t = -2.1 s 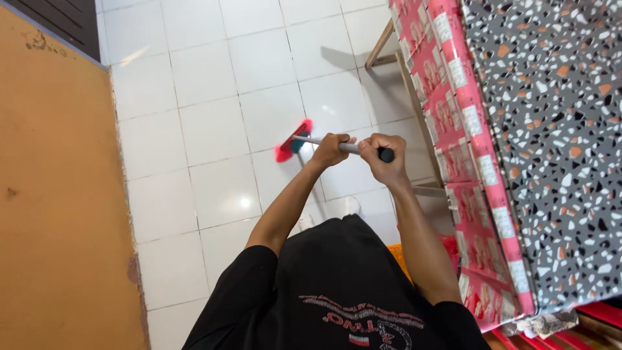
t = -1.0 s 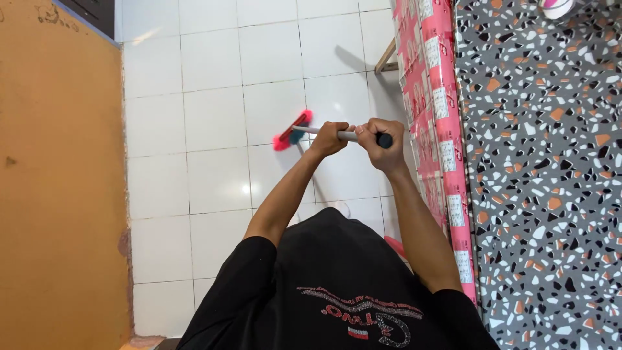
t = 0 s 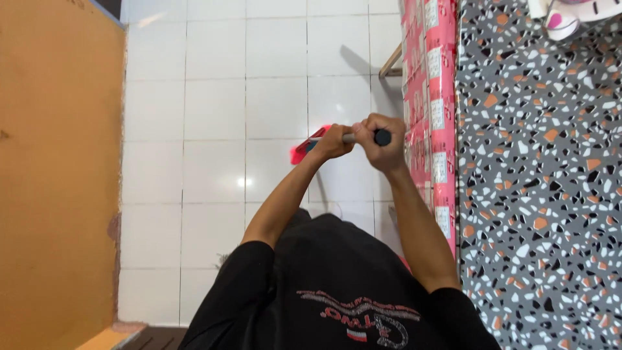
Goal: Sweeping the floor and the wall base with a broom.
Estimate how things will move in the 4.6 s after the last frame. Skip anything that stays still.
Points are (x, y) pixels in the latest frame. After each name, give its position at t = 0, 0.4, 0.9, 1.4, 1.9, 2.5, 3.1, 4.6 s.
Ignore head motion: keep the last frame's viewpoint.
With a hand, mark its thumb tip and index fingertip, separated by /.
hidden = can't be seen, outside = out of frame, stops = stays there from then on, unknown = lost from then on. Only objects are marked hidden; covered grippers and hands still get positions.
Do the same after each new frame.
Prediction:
broom with pink bristles and grey handle: (347, 138) (323, 136) (296, 143) (279, 116) (305, 124) (268, 124) (255, 118) (343, 101)
left hand: (353, 140)/(351, 142) (361, 139)/(363, 137) (343, 140)/(343, 139) (326, 116)/(321, 121) (325, 129)/(323, 132) (313, 124)/(314, 122) (296, 124)/(298, 118) (385, 101)/(390, 97)
right hand: (356, 125)/(374, 141) (379, 117)/(394, 140) (311, 120)/(330, 136) (312, 107)/(331, 121) (286, 107)/(314, 120) (294, 97)/(324, 115) (269, 105)/(289, 118) (404, 41)/(435, 63)

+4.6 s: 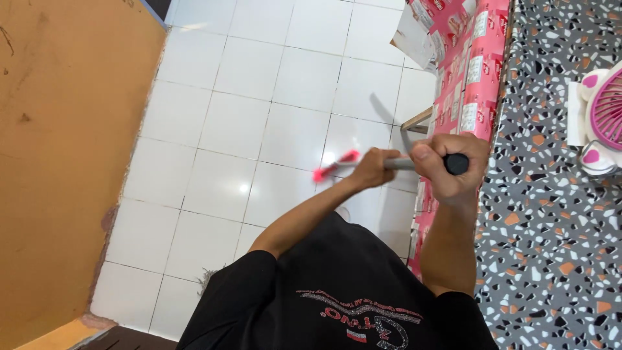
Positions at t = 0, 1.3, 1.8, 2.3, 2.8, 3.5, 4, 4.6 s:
broom with pink bristles and grey handle: (352, 165) (369, 151) (291, 123) (301, 141) (249, 141) (283, 137) (241, 135) (255, 138)
left hand: (393, 165)/(399, 162) (375, 153)/(372, 155) (326, 125)/(316, 134) (323, 143)/(323, 144) (295, 135)/(296, 131) (305, 136)/(301, 140) (287, 128)/(284, 126) (278, 135)/(281, 134)
right hand: (421, 143)/(448, 169) (372, 121)/(392, 138) (319, 129)/(334, 141) (285, 119)/(314, 124) (256, 128)/(281, 135) (249, 109)/(277, 121) (245, 120)/(270, 131) (231, 119)/(251, 134)

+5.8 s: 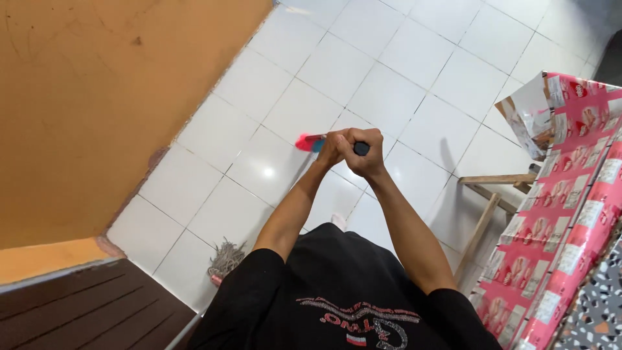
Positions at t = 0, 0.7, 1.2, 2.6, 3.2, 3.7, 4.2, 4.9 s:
broom with pink bristles and grey handle: (322, 137) (339, 157) (307, 141) (222, 200) (220, 154) (206, 203) (227, 162) (188, 200)
left hand: (357, 141)/(354, 140) (347, 158)/(347, 158) (350, 146)/(343, 143) (260, 163)/(256, 179) (271, 145)/(268, 149) (249, 170)/(249, 174) (273, 143)/(270, 146) (233, 171)/(233, 174)
right hand: (340, 137)/(355, 152) (342, 136)/(359, 158) (336, 137)/(355, 156) (245, 121)/(262, 145) (202, 143)/(227, 162) (226, 116)/(241, 137) (214, 134)/(240, 150) (218, 122)/(232, 142)

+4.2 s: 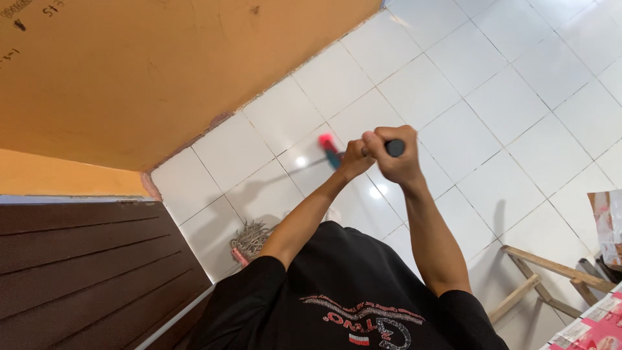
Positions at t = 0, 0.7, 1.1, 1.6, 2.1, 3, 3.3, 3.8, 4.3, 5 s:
broom with pink bristles and grey handle: (341, 155) (286, 173) (291, 153) (289, 139) (266, 151) (305, 118) (314, 104) (283, 90) (257, 103) (252, 94)
left hand: (378, 150)/(372, 151) (325, 160)/(323, 163) (337, 143)/(331, 149) (340, 144)/(332, 147) (309, 141)/(306, 145) (362, 114)/(349, 122) (359, 107)/(357, 109) (339, 99)/(327, 109) (308, 97)/(296, 109) (311, 101)/(305, 106)
right hand: (371, 132)/(386, 157) (364, 118)/(368, 142) (335, 119)/(350, 148) (323, 119)/(332, 149) (325, 94)/(333, 122) (354, 57)/(379, 83) (329, 70)/(350, 89) (332, 57)/(350, 85) (301, 51)/(310, 77) (312, 25)/(322, 60)

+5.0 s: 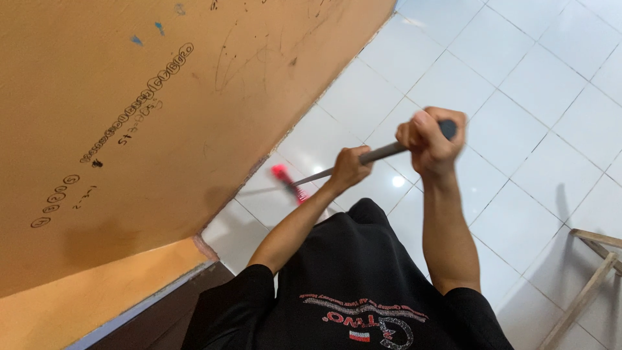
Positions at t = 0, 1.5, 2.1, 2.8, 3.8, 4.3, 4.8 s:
broom with pink bristles and grey handle: (327, 173) (316, 165) (360, 131) (334, 129) (349, 110) (324, 92) (349, 106)
left hand: (373, 157)/(367, 164) (348, 147)/(342, 156) (398, 125)/(392, 128) (371, 112)/(360, 125) (360, 119)/(356, 121) (366, 106)/(366, 105) (360, 116)/(361, 118)
right hand: (419, 116)/(429, 146) (374, 107)/(385, 128) (422, 93)/(439, 121) (379, 86)/(399, 112) (350, 65)/(363, 90) (348, 75)/(361, 98) (353, 56)/(371, 80)

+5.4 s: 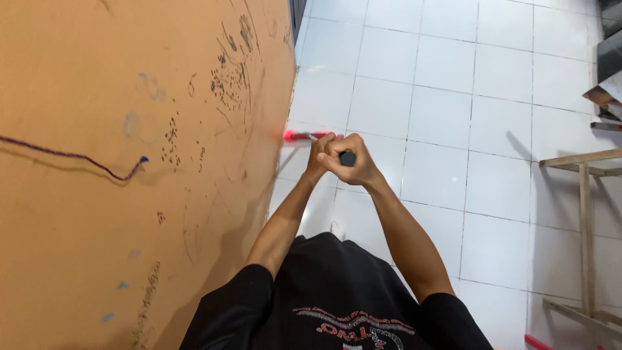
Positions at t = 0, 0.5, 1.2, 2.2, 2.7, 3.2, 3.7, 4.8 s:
broom with pink bristles and grey handle: (312, 137) (313, 163) (315, 166) (423, 205) (412, 184) (480, 220) (442, 169) (438, 190)
left hand: (341, 139)/(332, 147) (332, 156)/(327, 163) (333, 168)/(327, 165) (423, 207)/(422, 207) (435, 189)/(430, 187) (459, 215)/(454, 217) (454, 179)/(441, 181) (457, 202)/(459, 202)
right hand: (323, 154)/(346, 164) (302, 137)/(326, 153) (309, 165)/(331, 183) (465, 195)/(470, 218) (459, 191)/(469, 212) (536, 208)/(543, 238) (495, 192)/(503, 215) (517, 197)/(526, 228)

